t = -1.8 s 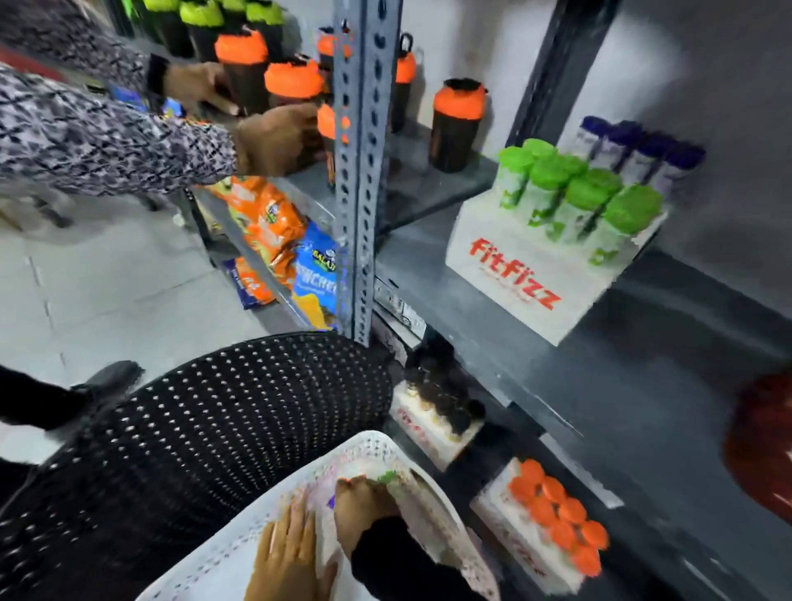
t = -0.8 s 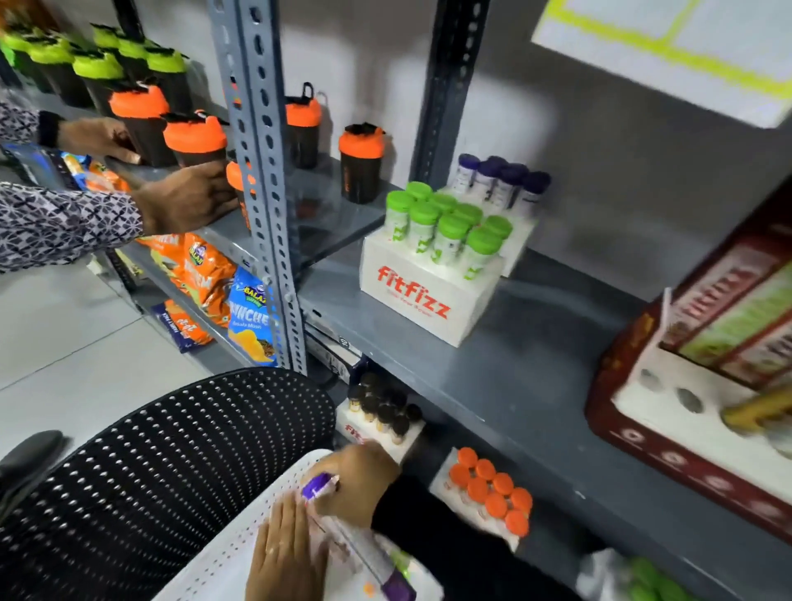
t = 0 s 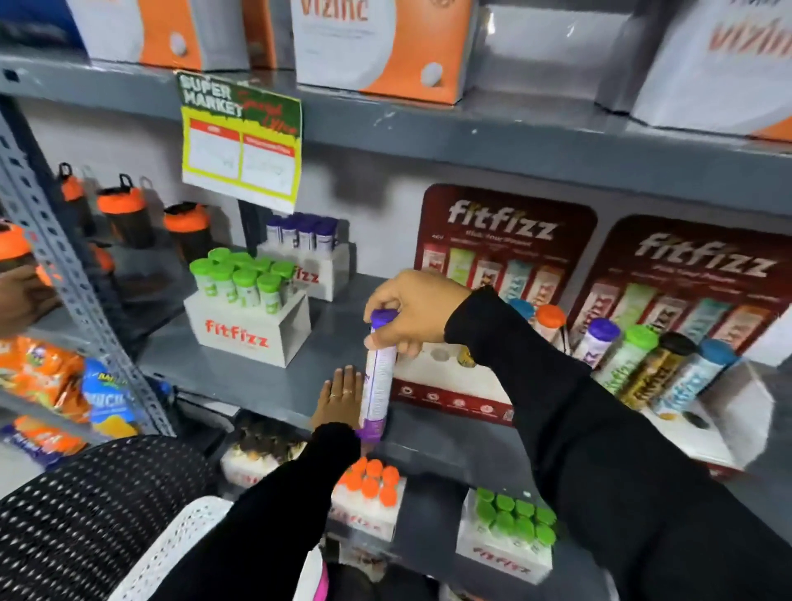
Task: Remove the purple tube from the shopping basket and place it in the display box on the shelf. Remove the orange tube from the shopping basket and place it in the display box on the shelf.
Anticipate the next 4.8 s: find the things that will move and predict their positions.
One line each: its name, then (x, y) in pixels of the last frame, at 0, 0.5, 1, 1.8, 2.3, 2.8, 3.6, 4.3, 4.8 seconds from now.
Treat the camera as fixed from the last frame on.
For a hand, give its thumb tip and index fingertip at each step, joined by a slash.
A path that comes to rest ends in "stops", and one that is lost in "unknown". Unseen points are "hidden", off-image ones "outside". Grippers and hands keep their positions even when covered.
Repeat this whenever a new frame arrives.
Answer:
purple-capped tube: (377, 378) (399, 356) (413, 341) (445, 312) (453, 318) (448, 326) stops
left hand: (366, 401)/(354, 364) (382, 394)/(358, 362) (381, 392)/(360, 361) (396, 391)/(379, 360) (398, 392)/(379, 361) (400, 394)/(381, 359) (203, 544)/(201, 548) outside outside
right hand: (368, 340)/(371, 325) (399, 317)/(383, 298) (413, 305)/(401, 296) (452, 267)/(450, 261) (464, 264)/(463, 254) (450, 294)/(448, 276) (230, 508)/(233, 510) (155, 600)/(160, 598) (160, 587)/(174, 583)

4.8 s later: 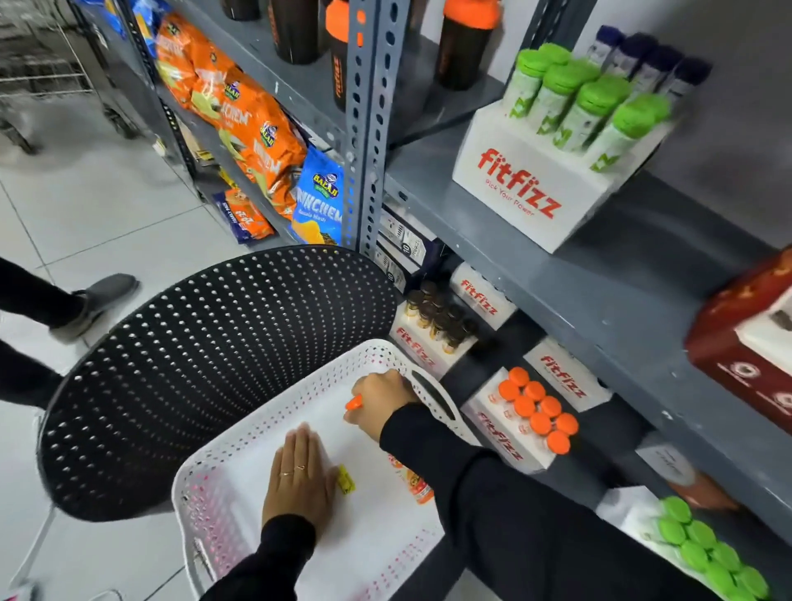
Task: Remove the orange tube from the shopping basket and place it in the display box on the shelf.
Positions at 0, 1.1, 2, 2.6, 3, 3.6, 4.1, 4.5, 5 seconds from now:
orange-capped tube: (394, 455) outside outside outside outside hidden outside outside outside
left hand: (326, 453)/(303, 443) (679, 335)/(663, 280) (679, 335)/(657, 284) (689, 346)/(657, 307) outside outside outside outside outside
right hand: (348, 408)/(358, 411) outside outside outside outside unknown

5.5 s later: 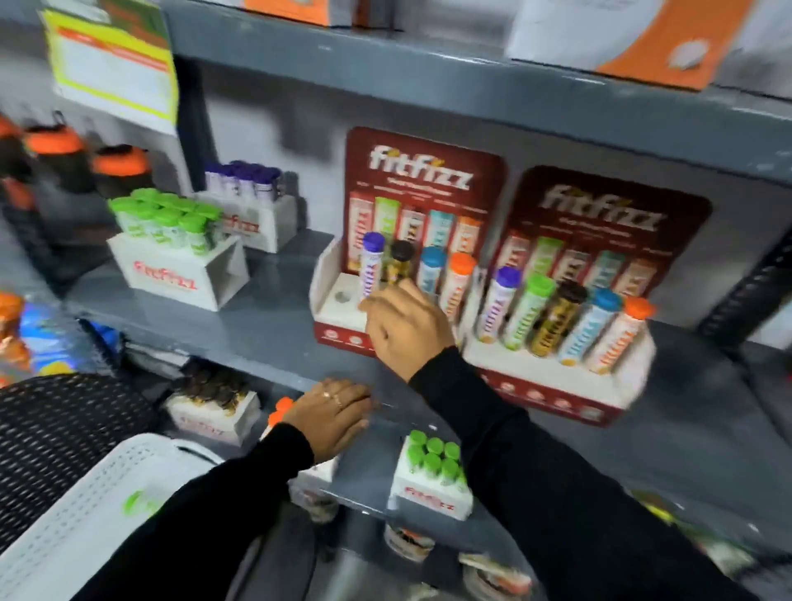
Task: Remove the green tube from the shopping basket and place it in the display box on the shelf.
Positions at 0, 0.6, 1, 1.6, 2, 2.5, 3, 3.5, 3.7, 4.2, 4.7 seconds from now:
green-capped tube: (145, 504) (135, 505) (139, 517) (133, 417) (246, 274) (285, 238) (294, 232) (298, 235) (317, 229) (323, 245) (328, 255)
left hand: (369, 416)/(364, 414) (103, 565)/(80, 556) (113, 581)/(92, 588) (124, 445)/(123, 438) (285, 329)/(278, 305) (303, 336)/(293, 308) (304, 335)/(293, 306) stops
right hand: (379, 303)/(367, 311) (137, 499)/(141, 494) (126, 516)/(137, 498) (93, 402)/(112, 398) (239, 244)/(261, 240) (304, 224)/(295, 215) (309, 216)/(300, 192) (316, 213)/(320, 210) (335, 212)/(325, 182) (349, 227)/(335, 211) (360, 243)/(336, 218)

